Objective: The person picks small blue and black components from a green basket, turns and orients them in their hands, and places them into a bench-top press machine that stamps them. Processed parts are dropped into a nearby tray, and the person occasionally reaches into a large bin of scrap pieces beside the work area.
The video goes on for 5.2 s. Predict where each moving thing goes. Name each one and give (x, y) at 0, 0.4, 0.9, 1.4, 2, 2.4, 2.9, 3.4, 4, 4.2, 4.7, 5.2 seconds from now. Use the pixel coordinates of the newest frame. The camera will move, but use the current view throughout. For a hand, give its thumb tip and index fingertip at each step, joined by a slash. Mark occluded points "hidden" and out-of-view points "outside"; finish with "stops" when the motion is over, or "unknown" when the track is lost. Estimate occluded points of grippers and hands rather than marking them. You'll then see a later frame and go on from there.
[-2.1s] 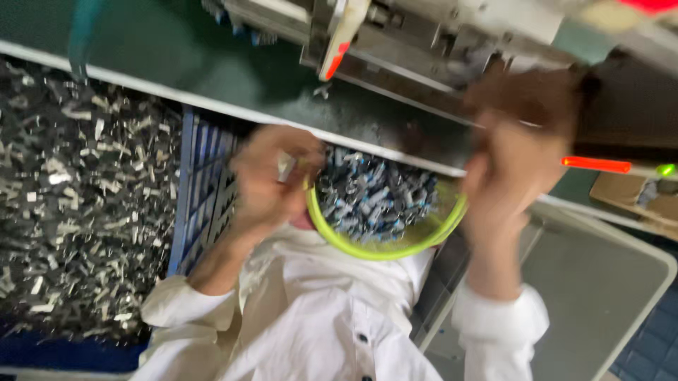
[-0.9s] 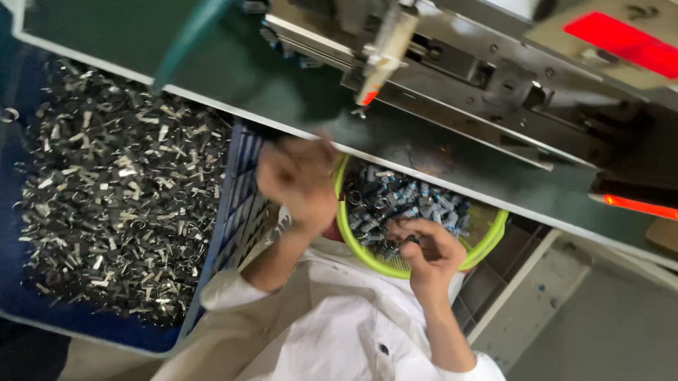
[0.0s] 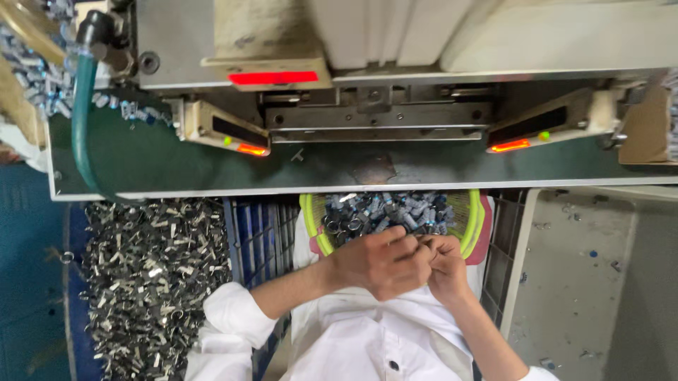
left hand: (415, 273)/(417, 264) (397, 211)/(417, 206) (371, 105)/(393, 86) (392, 104)/(384, 101) (384, 97)/(384, 86) (391, 98)/(402, 81) (397, 230)/(410, 231) (344, 196)/(340, 189) (325, 101)/(328, 94) (333, 99)/(343, 89) (332, 100)/(339, 89) (335, 99)/(349, 83)
right hand: (422, 258)/(424, 260) (444, 232)/(429, 244) (428, 230)/(420, 235) (420, 230)/(419, 233) (415, 235)/(419, 236) (416, 232)/(419, 233) (428, 250)/(436, 238) (438, 231)/(426, 232) (405, 240)/(411, 236) stops

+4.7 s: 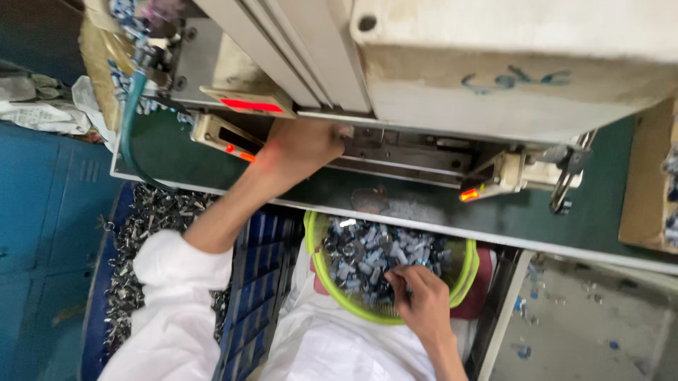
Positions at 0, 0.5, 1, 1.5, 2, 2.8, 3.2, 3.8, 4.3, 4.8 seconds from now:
left hand: (336, 135)/(345, 128) (337, 135)/(350, 124) (352, 160)/(363, 146) (356, 144)/(350, 144) (376, 134)/(371, 134) outside outside outside (41, 53)/outside (195, 22)/(185, 16)
right hand: (391, 275)/(397, 273) (388, 273)/(393, 272) (387, 273)/(392, 272) (387, 273)/(391, 271) (383, 269)/(385, 266) (361, 196)/(360, 191) (353, 199)/(358, 193) (356, 198)/(358, 196) (326, 244)/(329, 236) (368, 269)/(369, 266)

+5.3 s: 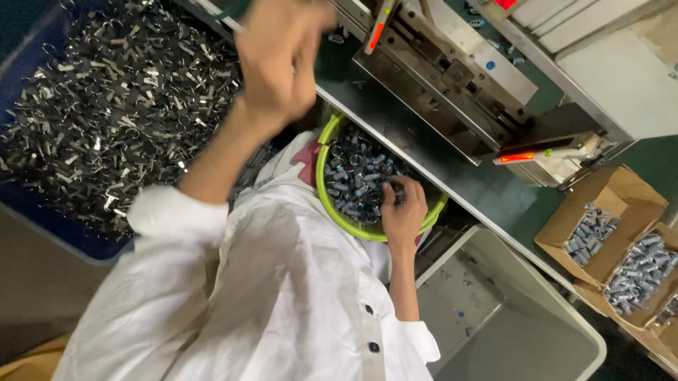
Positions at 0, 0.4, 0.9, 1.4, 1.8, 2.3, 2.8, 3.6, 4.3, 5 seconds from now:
small blue capacitor: hidden hidden hidden (378, 189) (389, 203) hidden hidden hidden hidden hidden
metal ring clip: hidden hidden hidden (364, 182) (348, 166) hidden hidden hidden hidden hidden
left hand: (311, 35)/(321, 28) (370, 172)/(367, 172) (377, 183)/(375, 180) (365, 182)/(371, 172) (328, 173)/(338, 168) (330, 170)/(328, 176) (338, 162)/(338, 164) (302, 161)/(307, 156) (349, 189)/(352, 186) (346, 179)/(359, 177)
right hand: (388, 187)/(392, 179) (383, 187)/(386, 178) (384, 197)/(402, 184) (373, 198)/(390, 199) (384, 206)/(398, 200) (471, 111)/(474, 96) (374, 163)/(386, 151) (379, 188)/(397, 193) (460, 132)/(454, 125) (364, 204)/(379, 206)

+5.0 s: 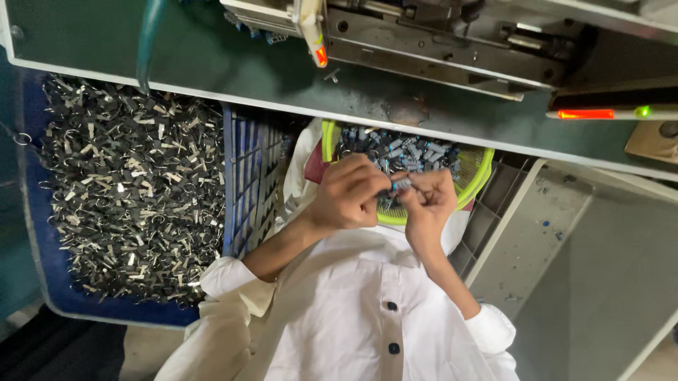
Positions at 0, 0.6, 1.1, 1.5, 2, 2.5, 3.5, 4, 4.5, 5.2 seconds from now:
small blue capacitor: (400, 185) (477, 90) hidden hidden hidden hidden hidden hidden hidden hidden
small blue capacitor: hidden hidden hidden (381, 173) (384, 174) (465, 110) hidden hidden hidden hidden
small blue capacitor: hidden hidden hidden hidden hidden hidden (378, 175) (395, 172) (411, 171) hidden
left hand: (370, 185)/(384, 182) (356, 174)/(358, 172) (341, 159)/(349, 173) (367, 178)/(357, 152) (375, 178)/(371, 173) (349, 165)/(344, 149) (368, 173)/(371, 165) (387, 178)/(383, 168) (280, 181)/(276, 171) (384, 171)/(380, 148)
right hand: (400, 186)/(418, 181) (480, 95)/(502, 87) (492, 80)/(480, 52) (394, 170)/(395, 168) (383, 178)/(398, 171) (473, 111)/(474, 110) (373, 187)/(386, 165) (402, 169)/(408, 165) (408, 171)/(422, 163) (473, 26)/(472, 24)

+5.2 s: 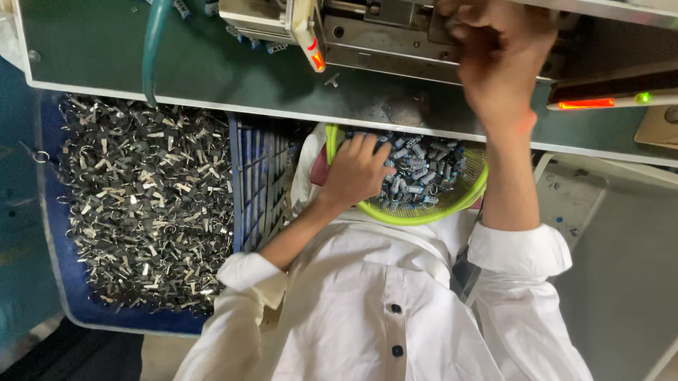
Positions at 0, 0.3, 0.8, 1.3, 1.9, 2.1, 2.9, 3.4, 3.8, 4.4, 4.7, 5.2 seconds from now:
small blue capacitor: hidden hidden (407, 178) (479, 81) hidden hidden hidden hidden hidden hidden hidden hidden
small blue capacitor: hidden hidden hidden hidden hidden (377, 184) (415, 162) hidden hidden hidden hidden hidden
small blue capacitor: hidden hidden hidden hidden hidden hidden hidden hidden hidden (421, 180) (428, 165) hidden
metal ring clip: hidden hidden hidden hidden hidden hidden hidden hidden hidden (402, 181) (368, 177) hidden
left hand: (389, 173)/(384, 150) (375, 176)/(378, 166) (380, 183)/(393, 179) (357, 180)/(361, 183) (336, 184)/(357, 187) (364, 200)/(361, 178) (271, 221)/(273, 206) (383, 161)/(378, 159) (392, 159)/(388, 155) (407, 187)/(406, 178) (360, 180)/(359, 173) (339, 163)/(342, 157)
right hand: (471, 22)/(469, 20) (414, 178)/(416, 162) (407, 178)/(424, 174) (477, 80)/(511, 82) (400, 164)/(416, 140) (387, 180)/(391, 172) (426, 154)/(433, 156) (471, 34)/(465, 27) (431, 170)/(423, 156) (417, 183)/(439, 179) (431, 159)/(443, 160) (467, 12)/(471, 15)

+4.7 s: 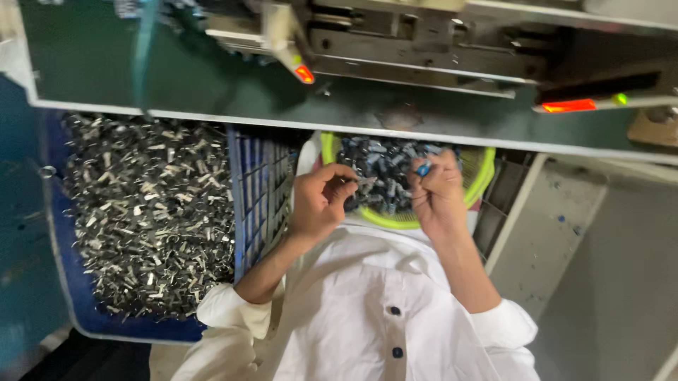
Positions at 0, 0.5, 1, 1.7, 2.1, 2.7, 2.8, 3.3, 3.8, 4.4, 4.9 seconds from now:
small blue capacitor: hidden hidden hidden hidden hidden hidden hidden (383, 180) (468, 79) hidden hidden
left hand: (355, 185)/(354, 178) (334, 170)/(337, 164) (335, 166)/(337, 159) (360, 193)/(362, 184) (339, 192)/(353, 200) (342, 188)/(347, 199) (347, 191)/(349, 192) (369, 188)/(368, 182) (352, 191)/(354, 206) (348, 180)/(346, 196) (365, 186)/(360, 169)
right hand: (426, 162)/(437, 163) (452, 18)/(456, 21) (383, 177)/(382, 154) (409, 160)/(421, 148) (469, 57)/(466, 45) (404, 160)/(396, 175) (374, 185)/(368, 173) (385, 179)/(396, 171) (466, 77)/(498, 79) (412, 150)/(409, 129) (388, 169)/(389, 163)

